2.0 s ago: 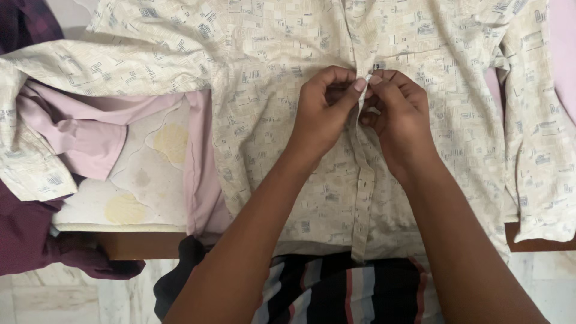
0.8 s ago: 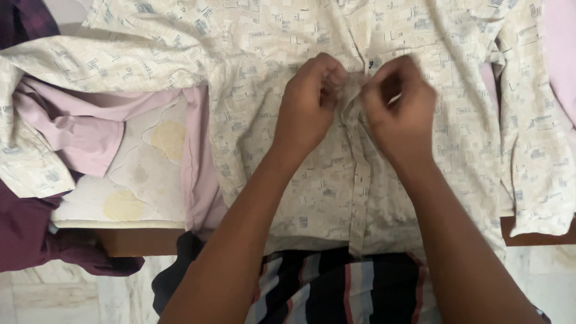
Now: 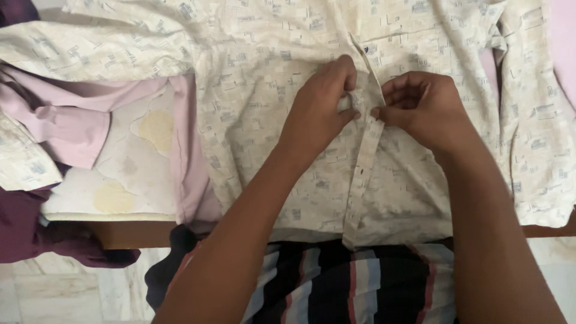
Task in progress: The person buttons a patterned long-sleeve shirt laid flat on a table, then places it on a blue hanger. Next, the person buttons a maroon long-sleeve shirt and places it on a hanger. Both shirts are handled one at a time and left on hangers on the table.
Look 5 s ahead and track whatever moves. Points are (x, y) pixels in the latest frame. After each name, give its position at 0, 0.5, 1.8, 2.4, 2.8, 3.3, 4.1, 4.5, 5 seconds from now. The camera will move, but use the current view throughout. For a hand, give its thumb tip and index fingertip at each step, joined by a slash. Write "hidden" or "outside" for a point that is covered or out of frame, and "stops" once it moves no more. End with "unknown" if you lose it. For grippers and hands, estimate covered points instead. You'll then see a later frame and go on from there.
cream patterned long-sleeve shirt: (360, 74) (357, 74) (382, 51) (365, 67) (367, 69) (365, 75) (362, 67) stops
left hand: (358, 115)/(347, 89) (355, 110)/(353, 96) (372, 77)/(367, 64) (343, 103)/(350, 90) (359, 102)/(355, 92) (362, 110)/(365, 100) (361, 105)/(359, 96) stops
right hand: (377, 115)/(384, 97) (373, 124)/(378, 120) (397, 81)/(397, 89) (380, 111)/(374, 107) (375, 101)/(373, 101) (370, 97)/(379, 102) (369, 99)/(368, 96) stops

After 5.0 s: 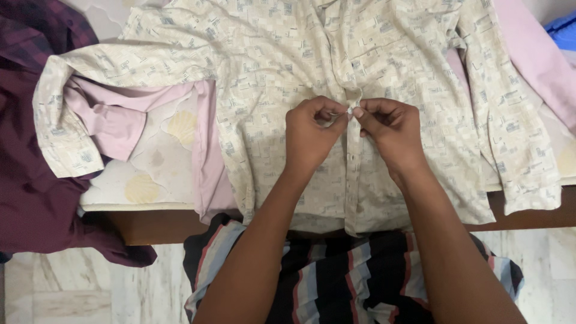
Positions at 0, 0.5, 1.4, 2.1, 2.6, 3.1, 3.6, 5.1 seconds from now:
left hand: (348, 116)/(344, 111) (346, 114)/(342, 107) (346, 113)/(347, 106) (340, 123)/(359, 94) (346, 120)/(346, 112) (346, 118)/(350, 112) (345, 120)/(347, 116) (340, 127)/(345, 120)
right hand: (355, 111)/(354, 108) (356, 112)/(353, 108) (350, 113)/(356, 107) (358, 117)/(357, 109) (357, 120)/(359, 113) (357, 125)/(357, 119) (356, 127)/(354, 122) (359, 132)/(358, 128)

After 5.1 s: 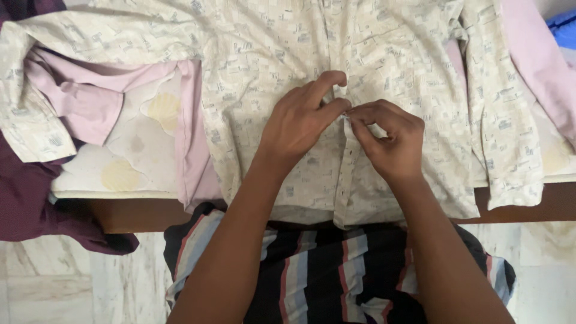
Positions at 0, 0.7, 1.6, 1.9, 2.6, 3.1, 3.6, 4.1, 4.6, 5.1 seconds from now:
cream patterned long-sleeve shirt: (338, 72) (339, 79) (339, 80) (339, 85) (341, 90) (341, 91) (340, 84) stops
left hand: (336, 112)/(341, 104) (336, 140)/(335, 127) (347, 138)/(342, 130) (352, 129)/(346, 121) (341, 129)/(338, 124) (344, 121)/(338, 120) (345, 122)/(337, 122) (345, 123)/(333, 122) (346, 122)/(341, 115) (343, 120)/(340, 115)
right hand: (355, 118)/(354, 114) (364, 112)/(379, 104) (378, 115)/(377, 118) (366, 134)/(368, 120) (363, 132)/(366, 125) (349, 115)/(355, 115) (348, 115)/(354, 120) (354, 116)/(358, 113) (359, 115)/(360, 109) (354, 117)/(354, 111)

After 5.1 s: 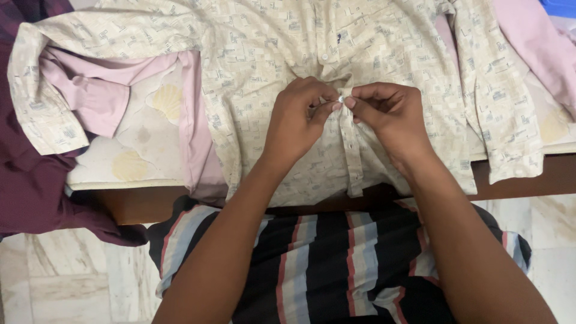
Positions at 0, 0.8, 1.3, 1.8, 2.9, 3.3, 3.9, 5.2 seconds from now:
cream patterned long-sleeve shirt: (331, 68) (328, 67) (325, 68) (329, 57) (327, 55) outside (309, 9) (323, 81)
left hand: (337, 105)/(334, 100) (328, 96)/(338, 81) (346, 103)/(343, 100) (342, 92)/(352, 87) outside unknown
right hand: (349, 102)/(349, 97) (347, 104)/(350, 97) (361, 102)/(364, 95) (359, 104)/(361, 96) outside outside (349, 116)/(359, 107) (349, 117)/(353, 117)

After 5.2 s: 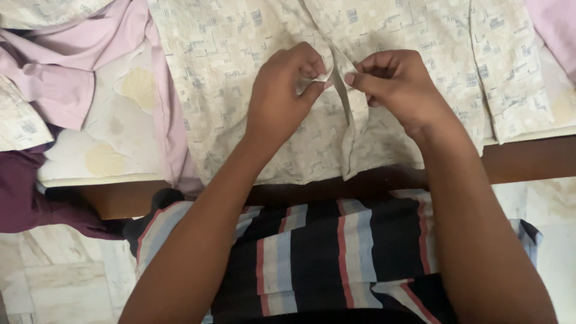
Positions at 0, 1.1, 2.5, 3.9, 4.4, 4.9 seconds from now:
cream patterned long-sleeve shirt: (320, 38) (316, 3) outside (318, 35) (317, 26) (311, 10)
left hand: (325, 84)/(317, 73) (326, 63)/(323, 59) (328, 65)/(329, 58) (327, 68)/(333, 58) (330, 63)/(346, 34) (333, 65)/(329, 60)
right hand: (349, 79)/(353, 80) (341, 58)/(351, 60) (341, 67)/(341, 61) (334, 62)/(341, 61) (336, 69)/(340, 65) (341, 65)/(345, 59)

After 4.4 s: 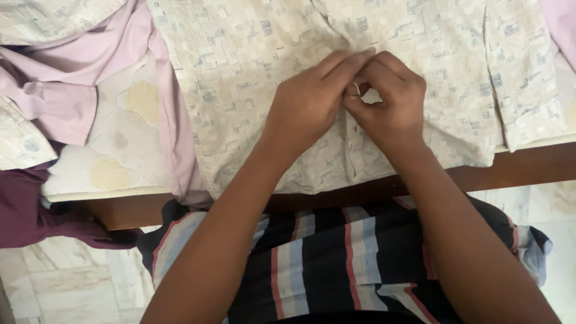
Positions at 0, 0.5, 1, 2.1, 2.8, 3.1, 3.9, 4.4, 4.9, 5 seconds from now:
cream patterned long-sleeve shirt: (331, 38) (325, 21) (323, 11) (331, 31) (332, 51) (329, 48) (341, 65) (340, 79) (340, 82) (342, 78)
left hand: (345, 78)/(363, 50) (348, 80)/(343, 75) (346, 73)/(351, 62) (340, 115)/(339, 98) (336, 126)/(325, 124) (321, 133)/(314, 129) (322, 124)/(327, 117) (347, 122)/(338, 114) (350, 115)/(343, 111) (352, 115)/(346, 109)
right hand: (350, 81)/(354, 79) (356, 78)/(360, 72) (356, 78)/(360, 74) (363, 93)/(380, 88) (378, 118)/(390, 119) (370, 135)/(376, 111) (361, 123)/(363, 119) (365, 113)/(367, 107) (359, 105)/(365, 104) (357, 104)/(364, 102)

